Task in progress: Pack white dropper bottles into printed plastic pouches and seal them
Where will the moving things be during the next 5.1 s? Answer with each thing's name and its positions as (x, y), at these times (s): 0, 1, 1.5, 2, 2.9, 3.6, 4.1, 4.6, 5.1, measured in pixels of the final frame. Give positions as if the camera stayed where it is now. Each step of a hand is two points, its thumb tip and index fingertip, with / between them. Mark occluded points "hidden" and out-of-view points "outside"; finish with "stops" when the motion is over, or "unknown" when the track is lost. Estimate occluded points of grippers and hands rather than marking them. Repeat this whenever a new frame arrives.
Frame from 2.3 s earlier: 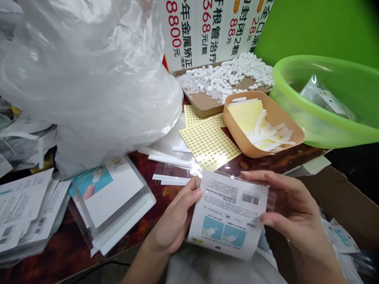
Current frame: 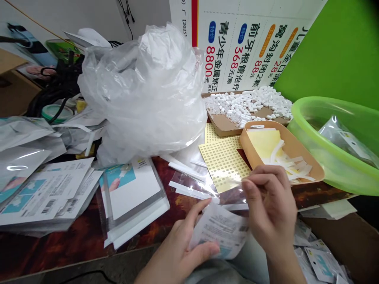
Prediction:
clear pouch with printed card: (220, 230) (215, 237) (220, 226) (223, 240) (228, 243) (234, 256) (238, 266) stops
left hand: (214, 240)/(208, 201) (212, 189)/(214, 187) (213, 187)/(210, 178) (216, 198)/(217, 196) (211, 201)/(217, 198) (213, 212)/(219, 213) (206, 224)/(214, 237) (205, 218)/(209, 232) (220, 223)/(201, 230)
right hand: (241, 186)/(236, 190) (224, 195)/(217, 191) (231, 198)/(220, 193) (235, 206)/(229, 199) (238, 205)/(234, 194) (249, 227)/(241, 218) (262, 238)/(265, 262) (260, 240)/(262, 259) (256, 232)/(254, 241)

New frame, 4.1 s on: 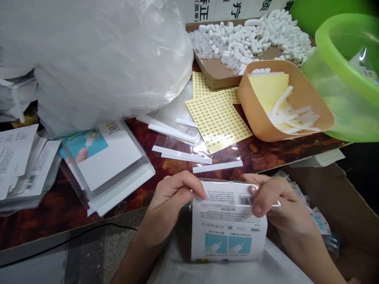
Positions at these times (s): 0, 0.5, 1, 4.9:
clear pouch with printed card: (229, 222) (227, 223) (226, 222) (218, 167)
left hand: (195, 186)/(203, 199) (193, 180)/(197, 194) (210, 184)/(189, 192) unknown
right hand: (256, 193)/(260, 217) (253, 195)/(254, 212) (249, 188)/(246, 196) (254, 148)/(242, 146)

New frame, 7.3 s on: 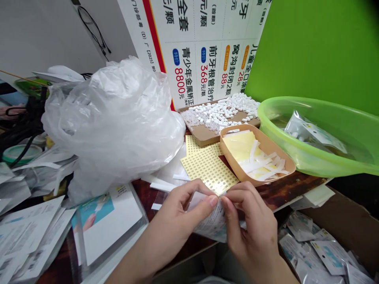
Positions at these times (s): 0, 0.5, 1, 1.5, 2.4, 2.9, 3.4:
clear pouch with printed card: (212, 219) (208, 214) (203, 219) (200, 214) (218, 211) (203, 234) (186, 248)
left hand: (219, 198)/(217, 206) (213, 189)/(214, 191) (188, 175)/(198, 198) (200, 195)/(204, 201) (213, 210)/(203, 193) (208, 230)/(191, 203) unknown
right hand: (228, 199)/(223, 208) (222, 196)/(219, 204) (220, 195)/(217, 204) (211, 197)/(210, 206) (247, 186)/(245, 198) (219, 226)/(210, 211) (206, 225)/(197, 211)

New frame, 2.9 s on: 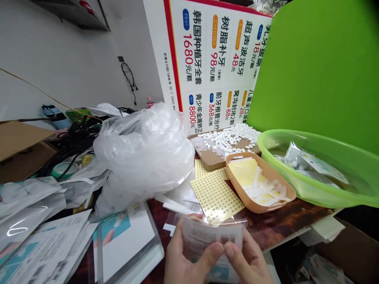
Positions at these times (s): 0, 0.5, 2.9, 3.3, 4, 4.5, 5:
clear pouch with printed card: (213, 248) (198, 260) hidden hidden hidden hidden (306, 166)
clear pouch with printed card: (21, 233) (21, 233) (21, 233) (21, 233) outside (105, 266) (223, 246)
right hand: (226, 241)/(218, 230) (216, 238)/(208, 228) (230, 258)/(226, 239) unknown

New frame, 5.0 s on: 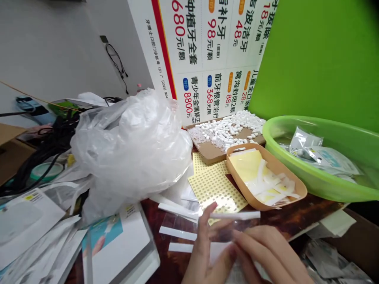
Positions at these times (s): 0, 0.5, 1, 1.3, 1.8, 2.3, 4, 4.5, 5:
clear pouch with printed card: (228, 256) (228, 246) (232, 254) (223, 251) (202, 263) (205, 259) hidden outside outside
white adhesive backing strip: (234, 215) (243, 212) (238, 224) (235, 216) (318, 176) (284, 192) hidden hidden hidden
left hand: (229, 238)/(215, 208) (229, 249)/(221, 205) (229, 258)/(228, 216) (227, 257)/(230, 209) (202, 223)/(206, 212) (188, 210)/(190, 202) unknown

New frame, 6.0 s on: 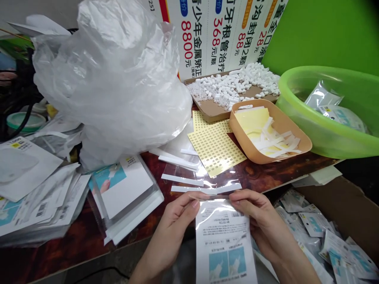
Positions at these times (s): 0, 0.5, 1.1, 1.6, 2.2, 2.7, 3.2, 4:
clear pouch with printed card: (225, 245) (223, 242) (226, 258) (222, 260) (227, 263) (227, 259) (221, 224) (228, 209)
left hand: (202, 199)/(209, 200) (202, 201)/(207, 202) (196, 210)/(200, 223) (190, 213)/(197, 224) (206, 221)/(197, 228) (209, 223)/(187, 214) (203, 215)/(181, 197) (214, 212)/(190, 190)
right hand: (231, 200)/(232, 199) (238, 206)/(244, 210) (242, 213)/(255, 229) (237, 215)/(249, 228) (239, 217)/(249, 231) (240, 207)/(238, 184) (226, 203)/(252, 173) (253, 186)/(250, 197)

